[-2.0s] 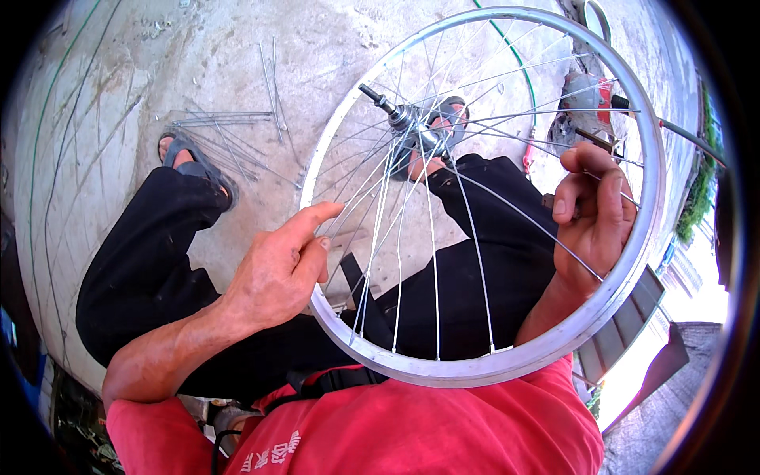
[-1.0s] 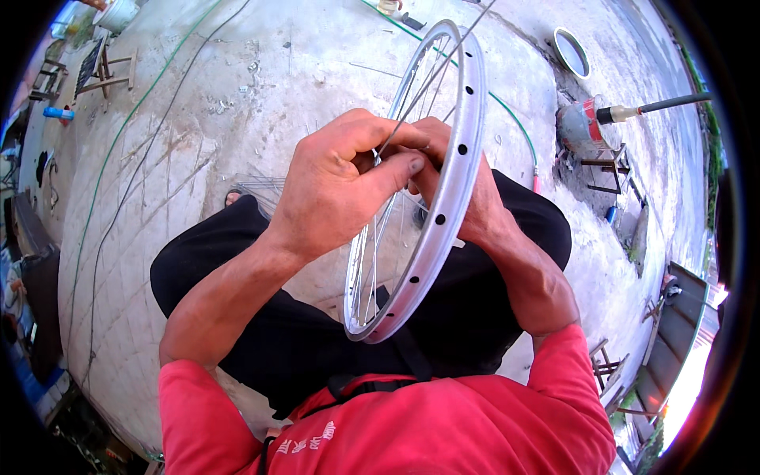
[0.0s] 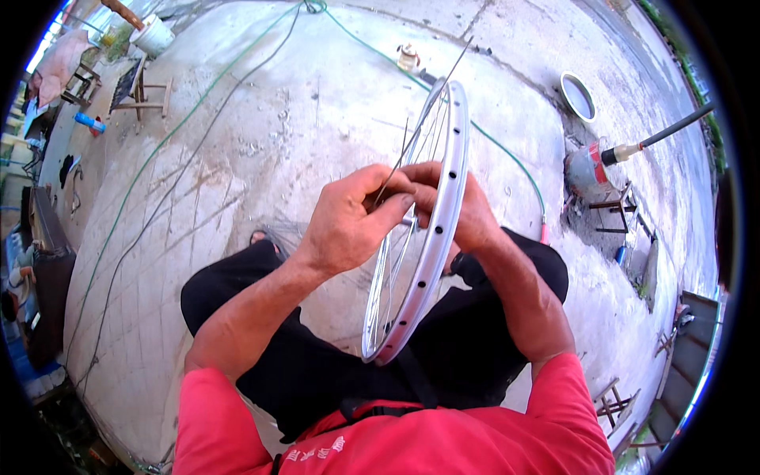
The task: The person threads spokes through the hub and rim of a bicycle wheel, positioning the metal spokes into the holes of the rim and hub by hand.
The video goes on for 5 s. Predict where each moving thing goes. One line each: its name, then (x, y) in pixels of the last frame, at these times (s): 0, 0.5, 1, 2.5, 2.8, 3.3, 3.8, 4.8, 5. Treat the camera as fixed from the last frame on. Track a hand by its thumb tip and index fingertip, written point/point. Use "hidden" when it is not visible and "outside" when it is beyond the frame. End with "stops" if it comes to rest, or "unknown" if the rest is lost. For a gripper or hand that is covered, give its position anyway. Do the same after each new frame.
silver bicycle wheel: (416, 223) (419, 220) (433, 231) (427, 227) (423, 229) (418, 231) (406, 231) (346, 224) (336, 228)
loose metal spoke: (418, 126) (405, 131) (371, 193) (333, 210) (318, 208) (291, 200) (279, 183) (192, 160) (203, 160)
left hand: (404, 200)/(411, 196) (364, 188)/(382, 190) (309, 231)/(330, 206) (285, 232)/(313, 210) (279, 222)/(302, 204) (278, 200)/(287, 184) (312, 190)/(333, 185) (201, 153)/(227, 146) (207, 155)/(235, 149)
right hand: (406, 188)/(400, 180) (404, 184)/(402, 199) (418, 175)/(409, 189) (421, 173)/(418, 187) (413, 175)/(411, 189) (402, 185)/(402, 198) (380, 186)/(381, 198) (340, 177)/(327, 180) (324, 188)/(312, 191)

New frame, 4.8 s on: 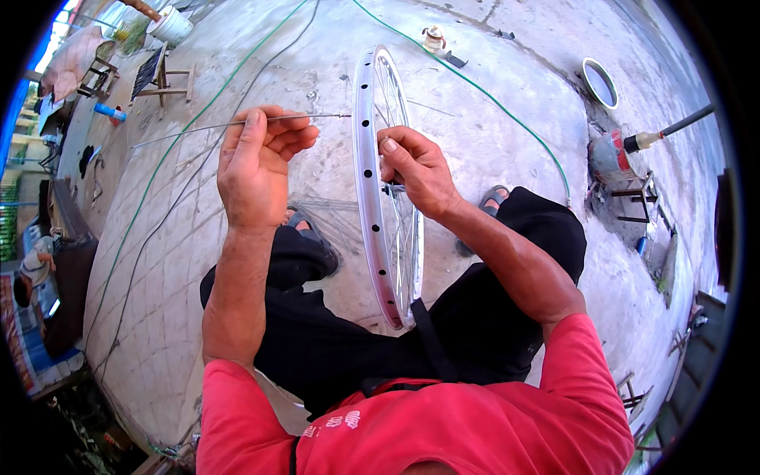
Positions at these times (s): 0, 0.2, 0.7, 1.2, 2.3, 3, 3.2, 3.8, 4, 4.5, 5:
loose metal spoke: (240, 122) (252, 121) (264, 120) (249, 118) (213, 79) (227, 104) (224, 102) (223, 102) (217, 108) (223, 103) (226, 101)
left hand: (249, 116)/(276, 110) (256, 117)/(285, 112) (263, 116)/(296, 116) (257, 115)/(290, 116) (316, 119)/(323, 129) (271, 118)/(291, 125) (271, 117)/(290, 124) (267, 115)/(287, 123) (265, 120)/(285, 122) (263, 116)/(283, 122) (259, 116)/(281, 121)
right hand: (384, 144)/(370, 148) (369, 154)/(356, 159) (352, 144)/(349, 148) (366, 156)/(355, 155) (353, 170)/(343, 163) (343, 169)/(326, 158) (341, 169)/(323, 159) (337, 171)/(320, 161) stops

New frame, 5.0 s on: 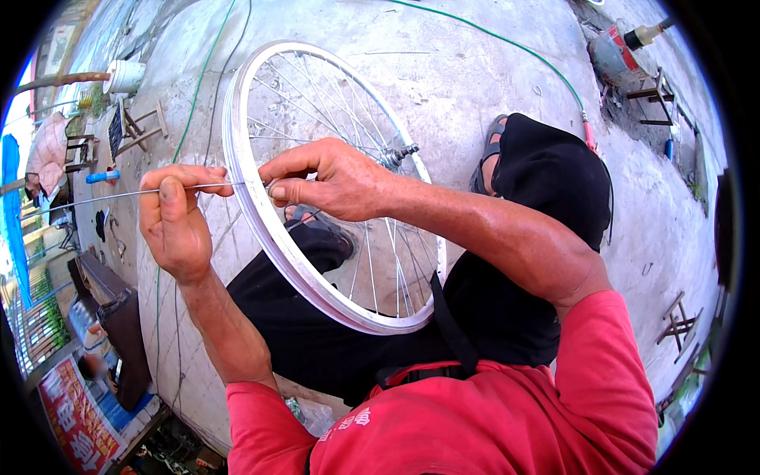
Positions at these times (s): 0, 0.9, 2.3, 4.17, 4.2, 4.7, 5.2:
loose metal spoke: (128, 194) (130, 215) (131, 220) (138, 227) stops
left hand: (163, 187)/(190, 175) (160, 204)/(183, 188) (158, 216)/(181, 197) (164, 221)/(184, 203) (164, 221)/(183, 203) (169, 217)/(186, 200) (183, 218)/(199, 201)
right hand: (275, 196)/(258, 186) (273, 194)/(255, 185) (265, 191)/(251, 182) (268, 193)/(255, 188) (268, 193)/(255, 187) (266, 195)/(253, 189) (265, 200)/(256, 203)

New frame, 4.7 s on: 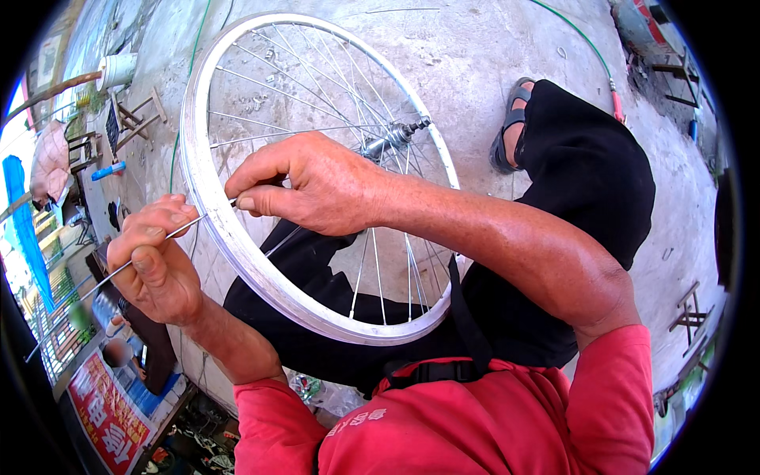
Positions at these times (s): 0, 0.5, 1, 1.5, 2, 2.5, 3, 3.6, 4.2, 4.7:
silver bicycle wheel: (321, 178) (316, 183) (312, 195) (310, 201) (319, 196) (328, 188) stops
loose metal spoke: (110, 275) (107, 286) (86, 249) (100, 247) (92, 264) (97, 268) (102, 244) (98, 237) (89, 244) (116, 158)
left hand: (140, 260)/(157, 231) (151, 263)/(168, 234) (161, 220)/(166, 211) (194, 220)/(182, 215) (178, 229)/(181, 221) (181, 225)/(178, 220) (192, 216)/(186, 211) (186, 205)/(186, 204) (152, 223)/(153, 216) (180, 145)/(191, 124)
right hand: (247, 206)/(234, 198) (246, 213)/(239, 212) (252, 206)/(249, 208) (257, 199)/(261, 202) (251, 202)/(255, 202) (252, 198)/(255, 201) (253, 201)/(255, 201) (253, 201)/(255, 202) (256, 195)/(257, 196) (252, 199)/(259, 207)

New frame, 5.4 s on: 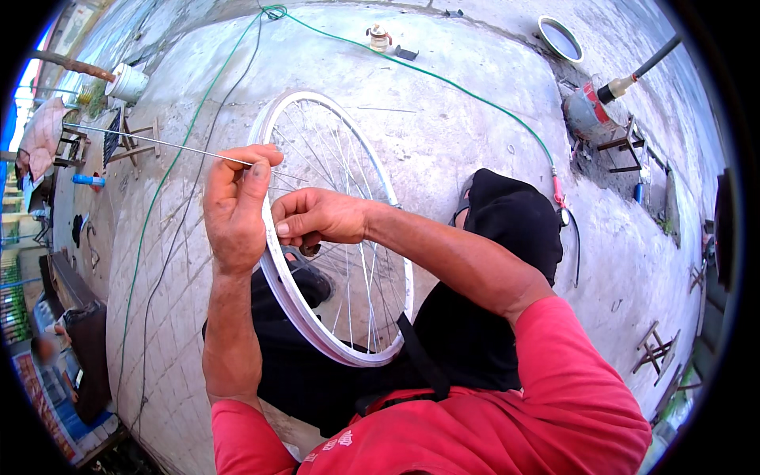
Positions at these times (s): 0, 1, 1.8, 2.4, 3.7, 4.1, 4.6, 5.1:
loose metal spoke: (185, 147) (192, 155) (184, 154) (199, 158) (195, 145) stops
small dark-handled screwdriver: (310, 249) (314, 251) (318, 250) (318, 251) (324, 256) stops
left hand: (258, 168)/(264, 158) (263, 175)/(269, 165) (267, 176)/(273, 167) (271, 172)/(279, 165) (261, 164)/(272, 153) stops
right hand: (276, 229)/(281, 238) (280, 235)/(287, 243) (281, 233)/(289, 243) (288, 233)/(291, 239) (303, 229)/(306, 237) (301, 228)/(306, 234) (304, 226)/(308, 234) (300, 229)/(301, 237)

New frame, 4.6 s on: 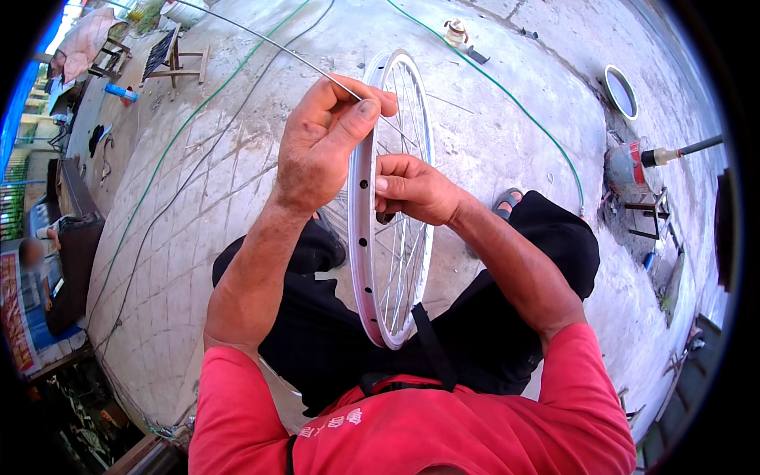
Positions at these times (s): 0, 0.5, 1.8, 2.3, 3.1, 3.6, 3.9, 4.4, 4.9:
loose metal spoke: (300, 58) (295, 61) (296, 53) (289, 65) (290, 69) (292, 71) (288, 65) (289, 74) (294, 84)
small dark-handled screwdriver: (385, 216) (380, 217) hidden (385, 217) (384, 219) (383, 217) (388, 214) (416, 204) hidden
left hand: (367, 104)/(378, 98) (365, 106)/(374, 99) (379, 121)/(385, 117) (369, 117)/(377, 113) (369, 122)/(375, 117) (367, 120)/(375, 115) (362, 115)/(372, 111) (349, 111)/(361, 105) (341, 109)/(358, 104)
right hand: (372, 181)/(370, 191) (367, 183)/(364, 192) (379, 187)/(369, 189) (370, 187)/(369, 195) (372, 192)/(366, 194) (370, 191)/(365, 195) (370, 187)/(367, 190) (389, 174)/(379, 171) (391, 162)/(383, 154)

